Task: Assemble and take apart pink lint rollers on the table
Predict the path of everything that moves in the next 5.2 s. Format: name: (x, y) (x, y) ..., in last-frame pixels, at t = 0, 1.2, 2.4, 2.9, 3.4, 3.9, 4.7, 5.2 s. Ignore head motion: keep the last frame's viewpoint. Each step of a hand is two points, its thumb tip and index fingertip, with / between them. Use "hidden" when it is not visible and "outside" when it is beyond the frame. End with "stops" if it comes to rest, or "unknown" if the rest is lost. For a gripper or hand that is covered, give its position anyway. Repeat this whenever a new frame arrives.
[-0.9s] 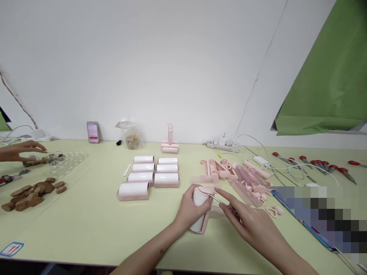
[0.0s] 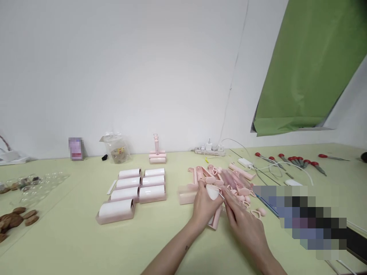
white lint roll: (212, 200) (183, 191) (191, 176) (195, 190) (197, 187) (198, 193) (149, 204) (147, 205)
pink roller frame: (217, 215) (218, 214) (218, 214) (218, 214) (218, 214) (218, 214) (218, 214) (207, 198)
translucent roller cover: (187, 196) (187, 196) (187, 196) (187, 196) (201, 195) (199, 199) (151, 212) (148, 214)
thin metal prying tool: (223, 197) (198, 193) hidden (233, 164) (233, 170) (232, 171) hidden hidden
left hand: (218, 195)/(210, 187) (186, 192)/(183, 186) (199, 176)/(191, 169) (200, 196)/(203, 183) (203, 194)/(204, 180) (204, 202)/(203, 185) (163, 211)/(164, 192) (204, 193)/(206, 198)
right hand: (228, 205)/(221, 191) (204, 196)/(200, 194) unknown

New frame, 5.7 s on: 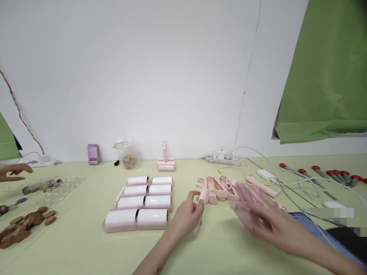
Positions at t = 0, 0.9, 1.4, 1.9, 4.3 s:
pink roller frame: (202, 200) (197, 185) stops
white lint roll: (166, 168) (166, 168) (165, 164) (216, 223) (203, 221)
pink roller frame: (166, 163) (166, 163) (168, 159) (216, 214) (216, 223)
translucent roller cover: hidden hidden (167, 166) (218, 226) hidden
pink roller handle with heart loop: (165, 152) (165, 152) (174, 146) (231, 197) hidden
left hand: (201, 197)/(201, 196) (198, 183)/(203, 188) (201, 186)/(202, 183) (223, 224)/(208, 197) (222, 234)/(216, 211)
right hand: (248, 223)/(236, 209) (194, 163)/(197, 163) (169, 152)/(171, 152) (223, 197)/(228, 204) (277, 232)/(267, 234)

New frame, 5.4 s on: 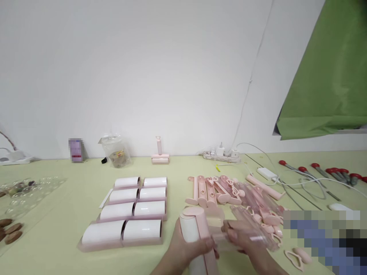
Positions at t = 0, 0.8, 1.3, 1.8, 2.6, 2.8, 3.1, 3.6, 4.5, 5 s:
thin metal prying tool: hidden hidden (217, 212) (212, 222) hidden hidden hidden hidden hidden (211, 178)
white lint roll: (192, 241) (187, 234) (188, 221) (198, 229) (197, 225) (191, 222) (198, 218) (185, 180) (200, 194) (200, 196)
pink roller frame: (206, 238) (198, 229) (200, 221) (207, 222) (210, 231) (205, 228) (208, 219) (206, 183) hidden hidden
left hand: (215, 241)/(209, 221) (191, 210)/(197, 214) (199, 217)/(193, 210) (205, 232)/(204, 221) (211, 213)/(199, 213) (206, 211)/(192, 212) (206, 202)/(194, 204) (193, 165)/(182, 169) (209, 199)/(201, 189) (209, 199)/(201, 188)

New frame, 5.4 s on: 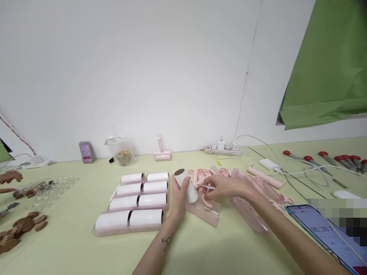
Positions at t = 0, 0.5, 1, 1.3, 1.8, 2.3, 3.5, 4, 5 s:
thin metal prying tool: (207, 187) (221, 148) (214, 164) (211, 173) (238, 152) (238, 152) hidden hidden (246, 171)
white lint roll: (186, 186) (201, 185) (200, 186) (195, 185) (211, 209) (212, 217) (157, 169) stops
translucent roller cover: (205, 211) (205, 211) (205, 211) (205, 211) (211, 219) (211, 227) (156, 173) stops
white lint roll: (163, 157) (163, 157) (163, 157) (163, 157) (163, 157) (163, 157) (163, 157) (168, 151) (209, 227)
pink roller frame: (163, 153) (163, 153) (163, 153) (163, 153) (163, 153) (163, 153) (163, 153) (168, 148) (211, 214)
pink roller handle with heart loop: (161, 143) (161, 143) (161, 143) (161, 143) (161, 143) (161, 143) (161, 143) (165, 138) (225, 190)
left hand: (188, 177)/(184, 174) (209, 189)/(202, 177) (211, 192)/(204, 177) (201, 193)/(202, 175) (211, 222)/(221, 199) (224, 246)/(226, 212) (152, 144)/(149, 142) (168, 143)/(166, 144) (211, 227)/(195, 198)
right hand: (208, 194)/(211, 194) (215, 151)/(213, 151) (206, 178)/(213, 190) (216, 157)/(216, 166) (242, 143)/(234, 152) (242, 145)/(233, 151) unknown

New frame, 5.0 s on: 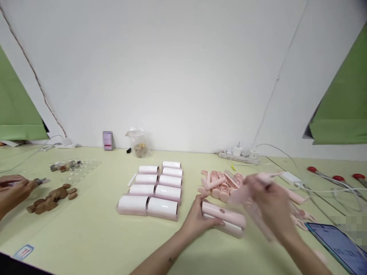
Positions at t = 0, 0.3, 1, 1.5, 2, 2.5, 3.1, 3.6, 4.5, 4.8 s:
thin metal prying tool: (271, 176) (286, 170) (237, 202) (242, 204) hidden hidden hidden (222, 217) hidden hidden
white lint roll: (224, 225) (222, 220) (232, 217) (232, 217) (232, 217) (232, 217) (225, 220) (207, 214) (210, 213) (234, 212)
pink roller frame: (224, 214) (221, 209) (230, 211) (230, 211) (230, 211) (230, 211) (221, 208) (213, 204) (213, 203) (238, 197)
translucent roller cover: (224, 231) (224, 225) (231, 221) (231, 221) (231, 221) (231, 221) (226, 226) (204, 219) (207, 219) (211, 215)
pink roller handle with heart loop: (247, 191) (259, 186) (218, 205) (216, 205) (220, 240) (210, 199) (201, 169) stops
left hand: (223, 225)/(208, 197) (222, 220)/(208, 193) (217, 211)/(216, 209) (217, 214)/(216, 210) (218, 241)/(210, 234) (216, 170)/(210, 170) (216, 224)/(204, 194) (217, 220)/(209, 195) (216, 219)/(205, 200) (212, 218)/(201, 195)
right hand: (247, 178)/(249, 187) (264, 169)/(263, 172) (244, 203)/(236, 189) (237, 203)/(231, 189) (236, 207)/(239, 226) (227, 177)/(229, 177) (240, 196)/(228, 190) (235, 226)/(230, 225) (240, 225)/(219, 201) (261, 216)/(243, 195)

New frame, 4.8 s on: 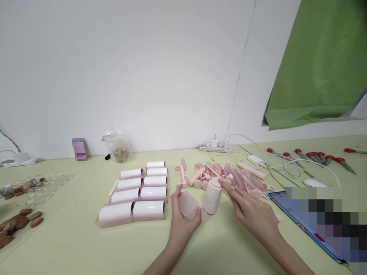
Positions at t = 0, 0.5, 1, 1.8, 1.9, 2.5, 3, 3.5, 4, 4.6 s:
thin metal prying tool: hidden hidden hidden hidden hidden hidden (220, 159) (220, 187) (215, 196) (212, 193)
white lint roll: (212, 198) (222, 203) (227, 212) (219, 201) (214, 200) (192, 199) (176, 198) (178, 200) (194, 200) (194, 202)
pink roller frame: (217, 184) (225, 191) (230, 202) (226, 187) (220, 184) (207, 200) (217, 179) (230, 218) (223, 221) (223, 221)
translucent roller cover: (190, 205) (198, 203) stops
left hand: (197, 208)/(184, 189) (212, 215)/(200, 190) (227, 220)/(225, 208) (227, 202)/(219, 195) (223, 196)/(213, 191) (201, 184)/(188, 181) (182, 181)/(180, 187) (182, 183)/(181, 188) (197, 206)/(195, 195) (197, 208)/(197, 196)
right hand: (236, 196)/(221, 182) (245, 205)/(229, 188) (249, 216)/(230, 196) (231, 199)/(224, 180) (228, 196)/(222, 177) (198, 178)/(204, 186) (218, 164)/(216, 160) (219, 189)/(219, 191) (204, 196)/(198, 190) (206, 201)/(200, 197)

